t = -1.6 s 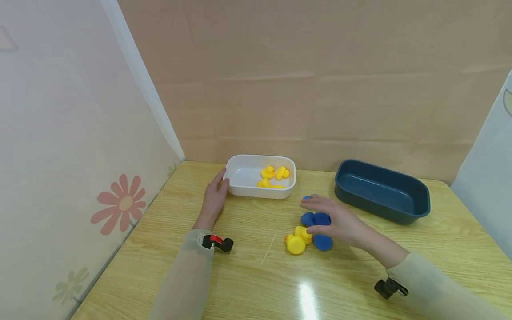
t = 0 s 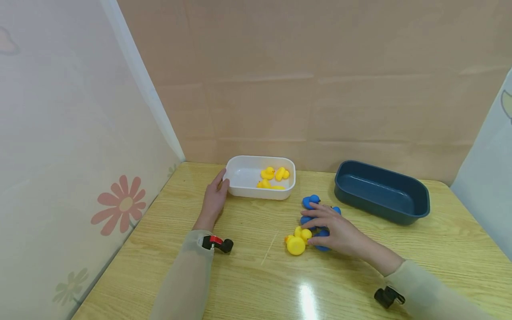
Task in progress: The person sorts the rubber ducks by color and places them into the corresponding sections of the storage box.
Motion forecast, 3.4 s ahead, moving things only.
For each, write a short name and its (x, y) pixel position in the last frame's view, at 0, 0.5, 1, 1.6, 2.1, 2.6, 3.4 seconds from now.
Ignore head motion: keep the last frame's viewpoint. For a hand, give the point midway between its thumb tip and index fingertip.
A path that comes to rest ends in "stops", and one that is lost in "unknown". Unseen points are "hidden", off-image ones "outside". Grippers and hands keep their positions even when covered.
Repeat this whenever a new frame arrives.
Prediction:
yellow rubber duck: (303, 234) (303, 225) (302, 209) (301, 188) (294, 180) (289, 177) (284, 179)
right hand: (310, 239) (310, 230) (310, 212) (309, 188) (302, 180) (296, 177) (289, 173)

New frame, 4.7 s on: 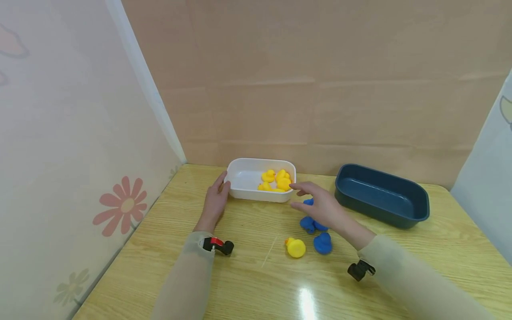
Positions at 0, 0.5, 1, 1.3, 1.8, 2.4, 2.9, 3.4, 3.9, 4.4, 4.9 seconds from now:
yellow rubber duck: (295, 248) (295, 248) (295, 248) (295, 248) (295, 248) (296, 248) (296, 248) (296, 246) (298, 227) (297, 197) (292, 184)

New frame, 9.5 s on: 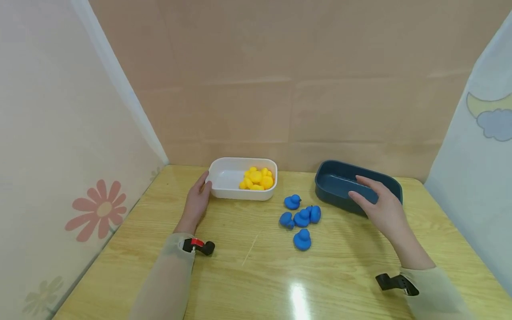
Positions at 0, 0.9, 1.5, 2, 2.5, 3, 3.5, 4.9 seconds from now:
dark blue plastic tray: (358, 189) (358, 189) (359, 189) (357, 189) (347, 186) (336, 184) stops
right hand: (360, 186) (393, 187) (400, 190) (396, 192) (386, 188) (372, 182) (370, 184) unknown

